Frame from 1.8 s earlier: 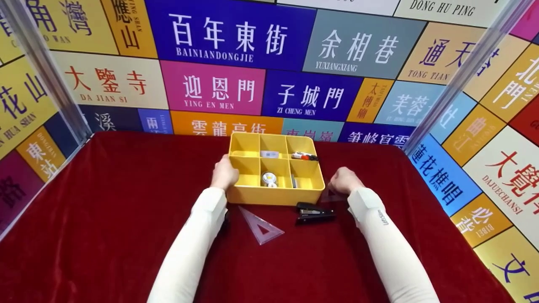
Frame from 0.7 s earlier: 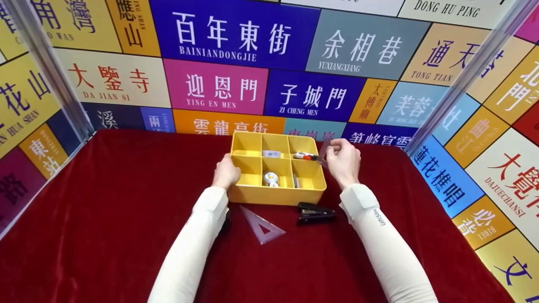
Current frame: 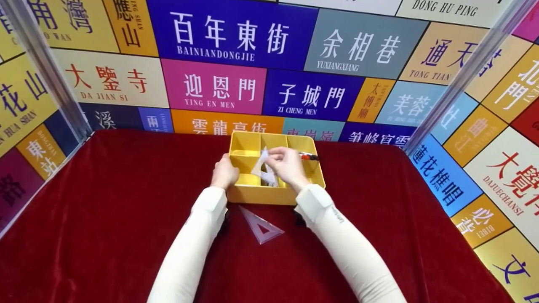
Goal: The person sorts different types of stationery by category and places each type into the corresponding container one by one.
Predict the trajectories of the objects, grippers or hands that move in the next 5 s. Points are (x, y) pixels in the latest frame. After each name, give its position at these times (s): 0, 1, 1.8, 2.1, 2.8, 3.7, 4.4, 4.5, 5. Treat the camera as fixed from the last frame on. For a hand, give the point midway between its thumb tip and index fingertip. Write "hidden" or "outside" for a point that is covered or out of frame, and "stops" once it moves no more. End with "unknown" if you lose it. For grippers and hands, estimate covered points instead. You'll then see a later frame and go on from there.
small clear triangle ruler: (264, 167) (251, 172) (248, 175) (247, 177) (247, 177) hidden hidden hidden hidden
right hand: (273, 153) (263, 153) (253, 162) (253, 164) (253, 163) (308, 138) (323, 162) stops

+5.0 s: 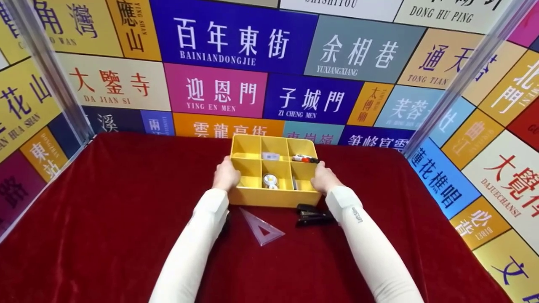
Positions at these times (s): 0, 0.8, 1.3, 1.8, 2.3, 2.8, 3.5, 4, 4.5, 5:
clear triangle ruler: hidden hidden hidden (219, 201) (219, 203) (219, 201) (222, 139) (243, 163) (247, 169) (245, 175)
left hand: (239, 160) (240, 161) (240, 159) (223, 185) (225, 187) (224, 184) (229, 135) (248, 154) (249, 164) (250, 166)

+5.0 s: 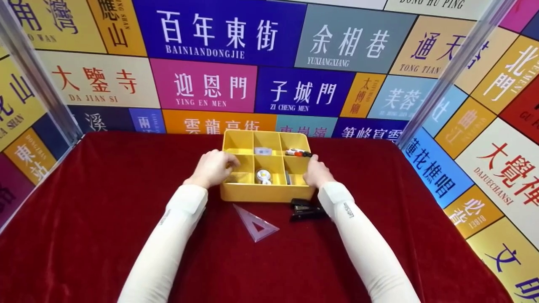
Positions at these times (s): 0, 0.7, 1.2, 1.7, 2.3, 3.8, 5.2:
long clear triangle ruler: (257, 226) (257, 226) (257, 226) (257, 226) (257, 226) (258, 226) (238, 162)
left hand: (241, 162) (242, 162) (248, 166) (259, 176) (259, 205) (251, 215) (239, 155)

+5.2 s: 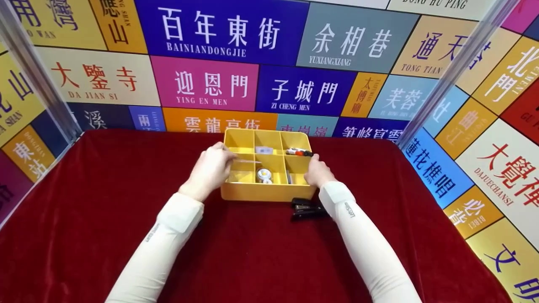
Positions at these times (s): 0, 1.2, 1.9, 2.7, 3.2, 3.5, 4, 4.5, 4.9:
long clear triangle ruler: (239, 161) (241, 174) stops
left hand: (240, 154) (241, 169) (229, 155) (228, 152) (231, 155) stops
right hand: (317, 160) (317, 161) (317, 160) (316, 160) (318, 157) (319, 157) (323, 179) (323, 210) (323, 210)

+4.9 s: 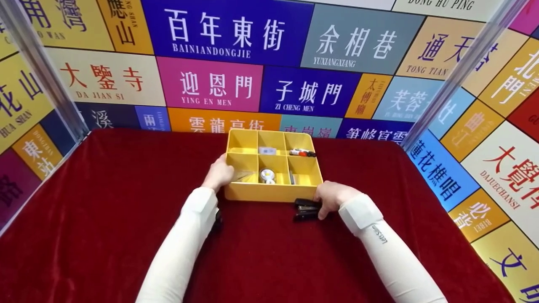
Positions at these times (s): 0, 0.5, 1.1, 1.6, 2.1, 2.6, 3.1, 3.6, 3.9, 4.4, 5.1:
black stapler: (310, 210) (304, 216) (295, 205) (295, 192) (291, 193) (284, 187) (276, 170) (266, 160) (259, 146) (254, 141) (253, 144)
right hand: (326, 211) (322, 214) (301, 201) (297, 191) (292, 185) (288, 177) (284, 161) (268, 153) (261, 141) (256, 136) (255, 138)

